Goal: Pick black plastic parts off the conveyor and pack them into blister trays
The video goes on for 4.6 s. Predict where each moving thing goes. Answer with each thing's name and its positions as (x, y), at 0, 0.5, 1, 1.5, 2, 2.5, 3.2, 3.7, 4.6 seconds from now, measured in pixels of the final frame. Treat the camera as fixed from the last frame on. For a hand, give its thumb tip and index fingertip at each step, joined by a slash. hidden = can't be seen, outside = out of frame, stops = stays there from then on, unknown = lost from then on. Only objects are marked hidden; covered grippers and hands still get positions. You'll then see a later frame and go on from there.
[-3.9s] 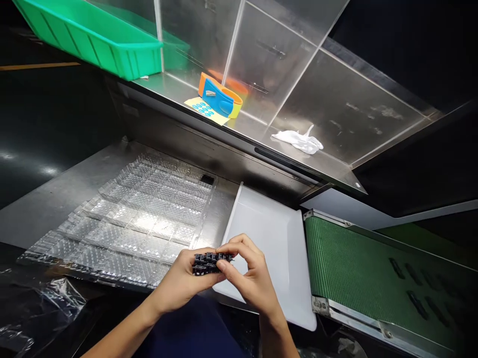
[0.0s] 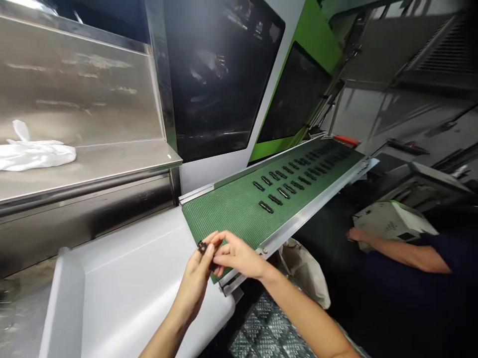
stack of black plastic parts: (203, 248) (166, 301) outside outside outside (170, 317) outside outside outside
left hand: (215, 240)/(219, 232) (164, 290)/(181, 277) outside outside (147, 357)/(167, 340) (174, 306)/(183, 296) outside outside outside
right hand: (215, 248)/(215, 240) (252, 222)/(250, 225) outside outside outside/(137, 322) (255, 194)/(257, 190) (238, 195)/(242, 191) (208, 231)/(210, 220) outside

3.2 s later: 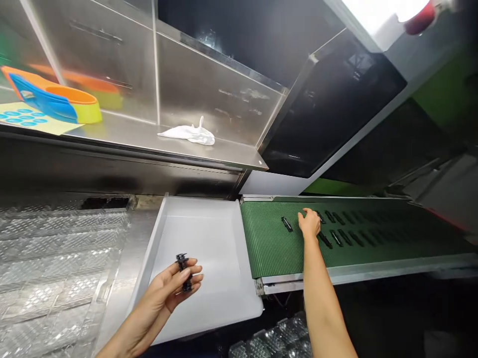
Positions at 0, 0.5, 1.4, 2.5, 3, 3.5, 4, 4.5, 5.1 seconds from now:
stack of black plastic parts: (184, 272) (192, 273) (185, 294) (223, 273) (179, 294) (186, 287) (235, 272) (224, 262) (174, 300)
left hand: (193, 265)/(197, 259) (200, 267)/(203, 259) (190, 291)/(200, 283) (233, 281)/(236, 273) (185, 287)/(192, 282) (191, 279)/(200, 274) (241, 268)/(242, 269) (236, 264)/(236, 260) (184, 298)/(194, 288)
right hand: (297, 211)/(301, 210) (269, 226)/(271, 219) (180, 330)/(187, 267) (260, 272)/(250, 274) (182, 312)/(184, 264) (184, 322)/(200, 253) (298, 228)/(298, 223) (284, 249)/(277, 249) (180, 330)/(186, 267)

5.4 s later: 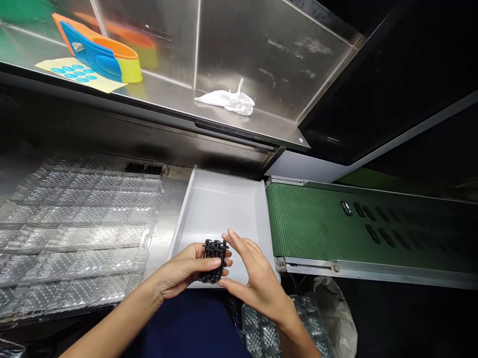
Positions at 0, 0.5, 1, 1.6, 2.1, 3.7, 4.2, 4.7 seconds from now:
stack of black plastic parts: (214, 261) (264, 250) (273, 240) (222, 251) (208, 261) (251, 263) (270, 259) (278, 245)
left hand: (222, 262)/(228, 254) (263, 252)/(261, 249) (270, 240)/(267, 236) (229, 249)/(230, 243) (217, 258)/(224, 248) unknown
right hand: (222, 278)/(230, 230) (261, 270)/(265, 224) (352, 190)/(346, 190) (226, 274)/(226, 246) (211, 297)/(222, 236) (245, 265)/(243, 255) (284, 232)/(283, 231) (358, 219)/(353, 217)

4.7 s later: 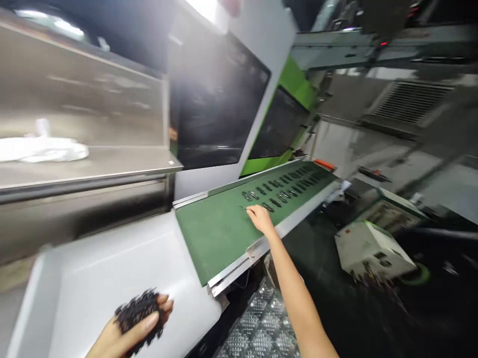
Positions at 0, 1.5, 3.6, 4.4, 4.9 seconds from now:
stack of black plastic parts: (140, 319) outside outside stops
left hand: (156, 305)/(162, 295) outside unknown

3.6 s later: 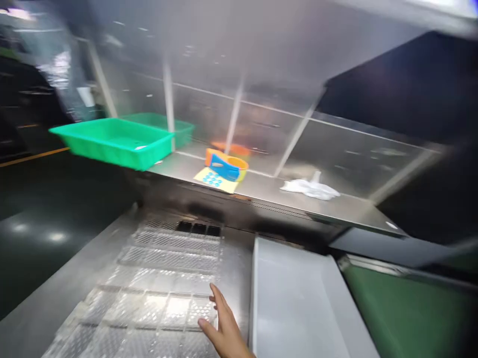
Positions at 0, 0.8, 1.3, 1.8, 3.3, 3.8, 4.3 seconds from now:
stack of black plastic parts: hidden hidden (459, 346) outside outside outside outside
right hand: (203, 320)/(210, 281) outside outside outside/(436, 341) outside outside outside

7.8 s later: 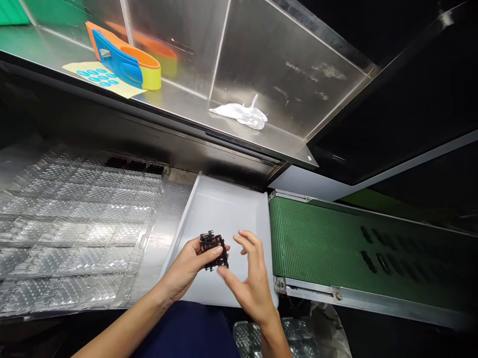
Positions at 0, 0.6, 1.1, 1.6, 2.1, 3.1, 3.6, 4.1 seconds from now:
stack of black plastic parts: (214, 252) (234, 266) (227, 272) (230, 265) (223, 270) (208, 282) (250, 281) hidden
left hand: (224, 246)/(226, 243) (242, 257)/(242, 258) (232, 267)/(240, 265) (238, 265)/(240, 261) unknown
right hand: (220, 265)/(231, 237) (230, 302)/(239, 251) (231, 305)/(237, 250) (243, 274)/(249, 237) (368, 251)/(368, 250) (213, 309)/(226, 242) (273, 270)/(278, 234) (372, 218)/(366, 215)

